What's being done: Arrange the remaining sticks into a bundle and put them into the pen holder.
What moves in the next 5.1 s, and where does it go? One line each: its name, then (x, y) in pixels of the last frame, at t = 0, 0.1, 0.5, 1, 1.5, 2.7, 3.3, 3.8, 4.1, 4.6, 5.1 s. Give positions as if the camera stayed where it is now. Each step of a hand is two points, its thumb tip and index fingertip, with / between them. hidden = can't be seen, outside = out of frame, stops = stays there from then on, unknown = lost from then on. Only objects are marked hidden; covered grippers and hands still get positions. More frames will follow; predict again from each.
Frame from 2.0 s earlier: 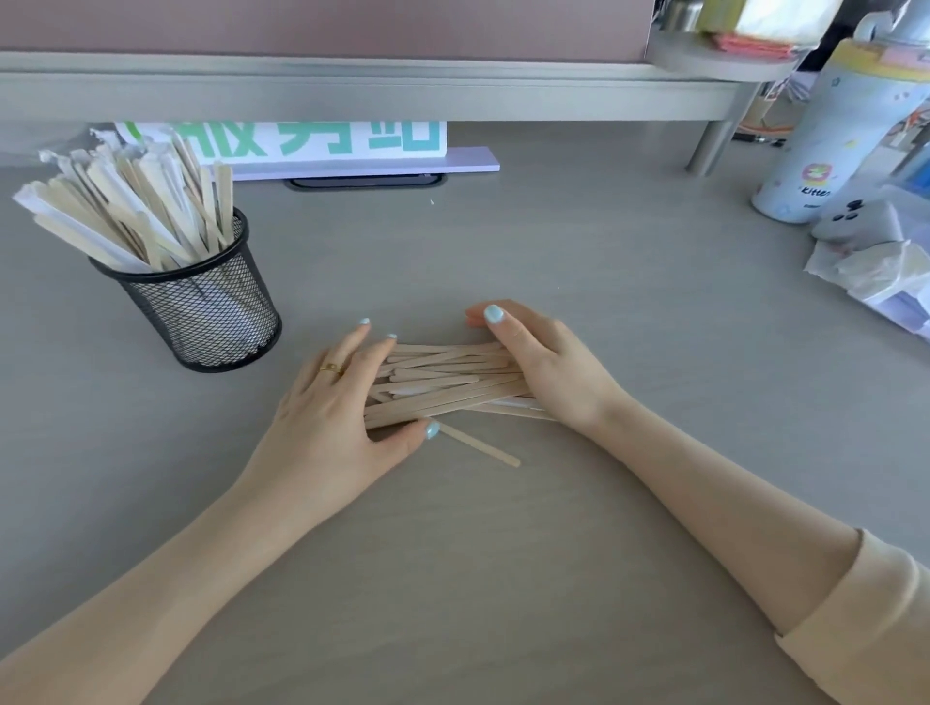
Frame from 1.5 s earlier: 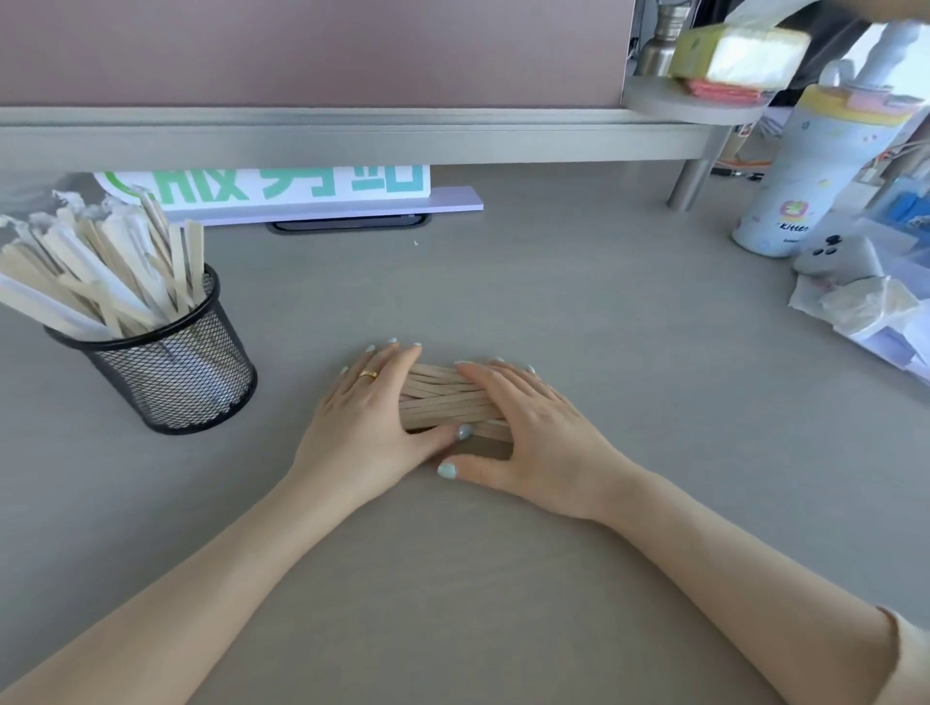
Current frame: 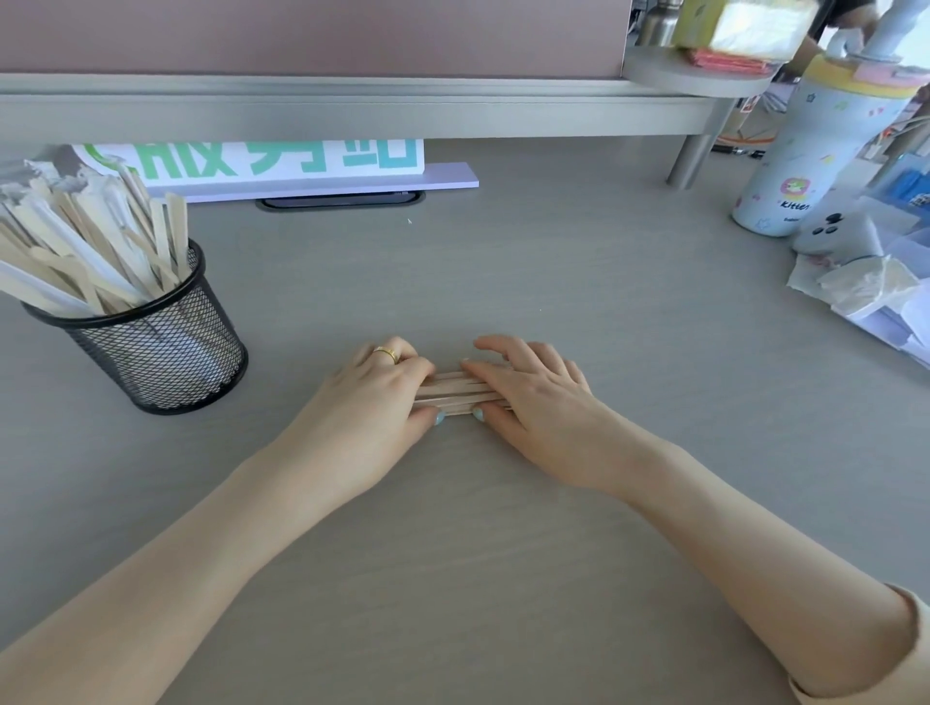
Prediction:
bundle of wooden sticks: (453, 392) (455, 394) (463, 399) (456, 402) (455, 407) (462, 408) (462, 411) (466, 418) (481, 414) (599, 317) (627, 344)
left hand: (446, 393)/(442, 359) (444, 396)/(440, 368) (418, 442)/(436, 411) (435, 394)/(429, 387) (425, 400)/(409, 394) (358, 482)/(402, 437) (362, 476)/(416, 428) (406, 448)/(420, 417) (509, 412)/(466, 383) (285, 335)/(301, 318) (144, 337)/(5, 264)
right hand: (472, 396)/(451, 358) (472, 396)/(452, 362) (480, 395)/(442, 371) (477, 392)/(451, 377) (480, 397)/(464, 382) (498, 411)/(486, 398) (507, 406)/(486, 395) (489, 412)/(473, 398) (482, 408)/(486, 404) (550, 302)/(562, 328) (584, 281)/(587, 323)

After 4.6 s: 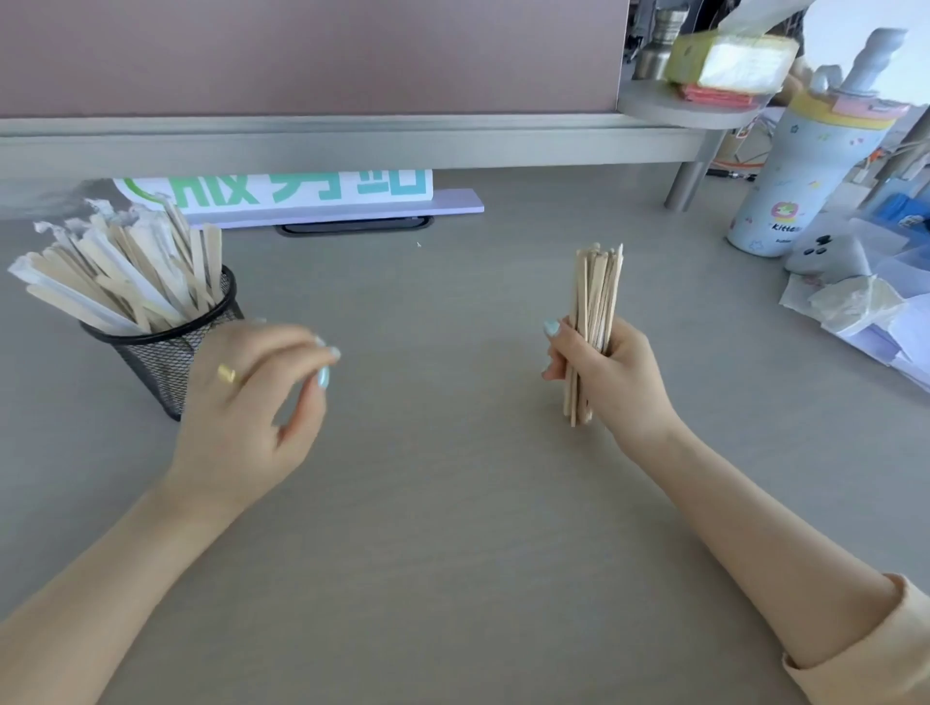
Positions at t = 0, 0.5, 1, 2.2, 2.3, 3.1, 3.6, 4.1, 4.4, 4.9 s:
bundle of wooden sticks: (593, 334) (617, 359) (625, 350) (317, 284) (326, 291) hidden hidden hidden hidden hidden
black mesh pen holder: (177, 352) (196, 353) (289, 361) (324, 382) (322, 381) (322, 377) (322, 375) (324, 376) (323, 377) (325, 386)
single wooden stick: hidden hidden (515, 547) (515, 547) (515, 547) (514, 512) (473, 466) (460, 468) (464, 463) (202, 297)
left hand: (309, 351)/(323, 335) (181, 352)/(65, 288) (301, 369)/(269, 289) (338, 394)/(296, 306) (338, 393)/(295, 305) (329, 391)/(301, 303) (332, 390)/(310, 301) (331, 388)/(310, 301) (328, 389)/(304, 297) (326, 402)/(313, 309)
right hand: (548, 320)/(559, 345) (577, 302)/(581, 340) (600, 296)/(631, 344) (279, 265)/(328, 292) (287, 285)/(331, 322) (515, 437)/(518, 424) (527, 407)/(518, 413) (514, 410)/(506, 420) (511, 410)/(500, 414) (341, 226)/(333, 241)

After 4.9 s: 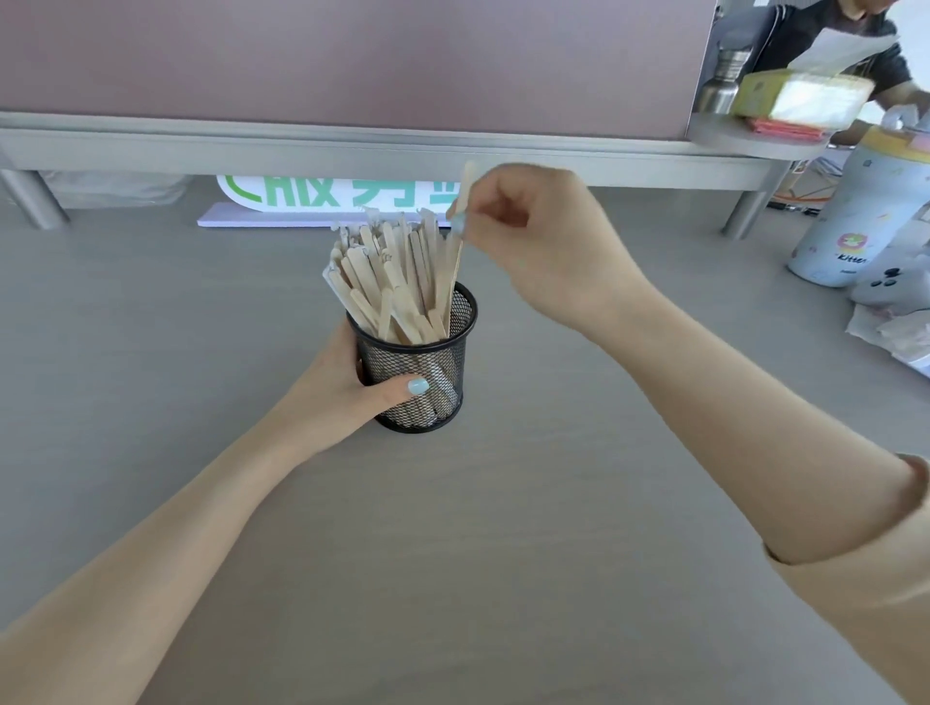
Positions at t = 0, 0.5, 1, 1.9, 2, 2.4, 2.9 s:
black mesh pen holder: (414, 369) (416, 371) (452, 336) (502, 345) (513, 329) (551, 267) (554, 251)
left hand: (426, 379)/(409, 297) (413, 390)/(407, 310) (479, 388)/(383, 314) (500, 400)/(466, 346) (512, 378)/(478, 333) (536, 304)/(523, 267) (541, 287)/(521, 256)
right hand: (466, 217)/(462, 229) (511, 295)/(524, 283) (452, 364)/(484, 301) (524, 401)/(533, 332) (534, 377)/(541, 323) (566, 305)/(571, 271) (579, 288)/(576, 271)

